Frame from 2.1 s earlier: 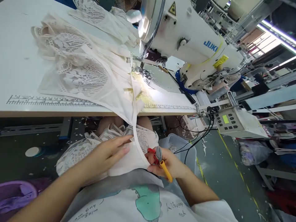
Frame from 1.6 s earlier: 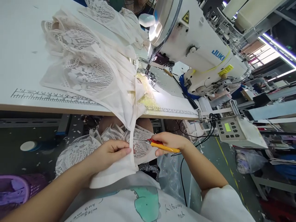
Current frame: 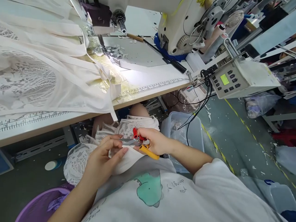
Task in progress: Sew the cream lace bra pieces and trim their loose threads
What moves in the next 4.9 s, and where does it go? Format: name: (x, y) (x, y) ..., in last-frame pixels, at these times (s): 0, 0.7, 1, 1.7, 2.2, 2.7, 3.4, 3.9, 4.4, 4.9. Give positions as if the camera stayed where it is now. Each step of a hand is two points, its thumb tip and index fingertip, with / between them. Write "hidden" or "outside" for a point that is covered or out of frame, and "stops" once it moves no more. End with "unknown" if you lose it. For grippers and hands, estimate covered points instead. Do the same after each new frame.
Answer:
scissors with yellow and red handles: (140, 146) (136, 137) (136, 137) (136, 142) (133, 146) (135, 145) (135, 146) (134, 141) (140, 145) (146, 149)
cream lace bra piece: (102, 162) (101, 161) (103, 161) (95, 164) (94, 165) (99, 164) (106, 160) (102, 162) (101, 163) (93, 166)
left hand: (125, 147)/(122, 149) (133, 153)/(130, 160) (128, 151)/(124, 156) (123, 148)/(114, 147) (118, 152)/(119, 156) (113, 153)/(116, 154) (115, 159)/(117, 140) (124, 147)/(126, 149) (119, 144)/(118, 144) (117, 145)/(120, 150)
right hand: (135, 150)/(139, 143) (137, 145)/(139, 138) (136, 148)/(142, 140) (125, 152)/(129, 142) (123, 153)/(126, 144) (125, 156)/(133, 144) (134, 151)/(134, 143) (123, 154)/(130, 140) unknown

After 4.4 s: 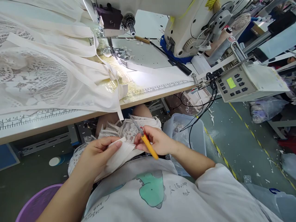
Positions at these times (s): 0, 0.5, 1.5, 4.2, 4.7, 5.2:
scissors with yellow and red handles: (145, 145) (150, 149) (150, 140) (157, 167) (158, 145) (142, 138)
cream lace bra piece: (106, 160) (98, 163) (103, 162) (101, 146) stops
cream lace bra piece: (51, 80) (51, 80) (51, 80) (98, 180) (99, 178) (100, 176)

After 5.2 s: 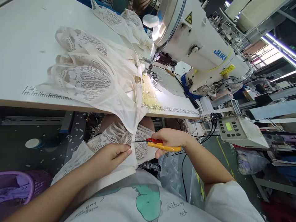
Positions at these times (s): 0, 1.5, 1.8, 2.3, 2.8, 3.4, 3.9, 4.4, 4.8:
scissors with yellow and red handles: (155, 144) (145, 148) (158, 146) (156, 156) (157, 156) (154, 155) (155, 152) (171, 144) (171, 157)
cream lace bra piece: (97, 170) (128, 166) (128, 164) (122, 163) (120, 164) (131, 163) (127, 160) (138, 158) (135, 153)
left hand: (132, 151)/(126, 162) (145, 155)/(146, 158) (136, 146)/(134, 147) (135, 146)/(130, 131) (137, 147)/(131, 152) (142, 154)/(151, 151) (146, 142)/(141, 146) (154, 139)/(148, 141) (157, 142)/(151, 148)
right hand: (153, 161)/(161, 145) (141, 157)/(150, 150) (148, 160)/(152, 150) (150, 155)/(154, 154) (148, 158)/(152, 156) (149, 158)/(156, 156) (142, 160)/(149, 148) (164, 154)/(160, 147) (175, 169)/(163, 163)

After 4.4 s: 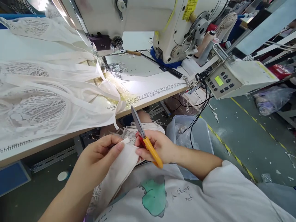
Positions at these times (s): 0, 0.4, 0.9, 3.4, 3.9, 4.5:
scissors with yellow and red handles: (146, 141) (159, 150) (161, 149) (112, 96) (137, 158) (159, 156)
cream lace bra piece: (113, 173) (115, 166) (112, 169) (97, 178) hidden hidden
cream lace bra piece: (51, 105) (51, 105) (51, 105) (53, 113) (107, 156) (106, 166)
left hand: (126, 144)/(124, 148) (134, 144)/(134, 151) (132, 143)/(133, 150) (2, 88)/outside unknown
right hand: (132, 161)/(138, 148) (159, 165)/(157, 156) (154, 168)/(163, 151) (114, 105)/(121, 100) (128, 178)/(131, 161) (153, 178)/(153, 158)

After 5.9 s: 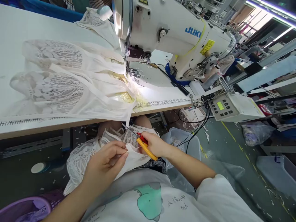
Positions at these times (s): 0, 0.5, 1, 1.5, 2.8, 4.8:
scissors with yellow and red handles: (142, 142) (143, 139) (148, 141) (152, 151) (157, 159) (182, 119)
cream lace bra piece: (104, 162) (109, 161) (107, 161) (111, 161) (116, 158) (106, 169)
left hand: (126, 153)/(126, 158) (129, 153)/(129, 158) (126, 148)/(122, 152) (118, 146)/(116, 134) (137, 147)/(132, 153) unknown
right hand: (138, 151)/(143, 144) (138, 154)/(142, 145) (138, 159)/(142, 145) (141, 155)/(149, 150) (148, 178)/(159, 162) (170, 117)/(178, 119)

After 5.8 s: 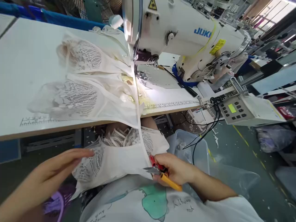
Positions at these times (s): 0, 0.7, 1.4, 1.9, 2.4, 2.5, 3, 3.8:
scissors with yellow and red handles: (162, 174) (165, 162) (154, 135) (149, 143) (157, 147) (157, 148) (156, 152) (156, 150)
cream lace bra piece: (111, 163) (106, 165) (103, 164) (114, 159) (120, 158) (119, 158) (120, 159) (127, 156)
left hand: (101, 160)/(108, 152) (136, 150)/(129, 160) (132, 148)/(126, 160) (133, 151)/(134, 156) (129, 146)/(126, 147) (129, 146)/(125, 146) (128, 145)/(121, 139) (149, 152)/(149, 154)
right hand: (155, 180)/(162, 173) (157, 180)/(161, 163) (151, 150)/(161, 137) (138, 155)/(145, 150) (143, 154)/(150, 148) (143, 152)/(150, 148) (142, 151)/(152, 149) (147, 155)/(156, 153)

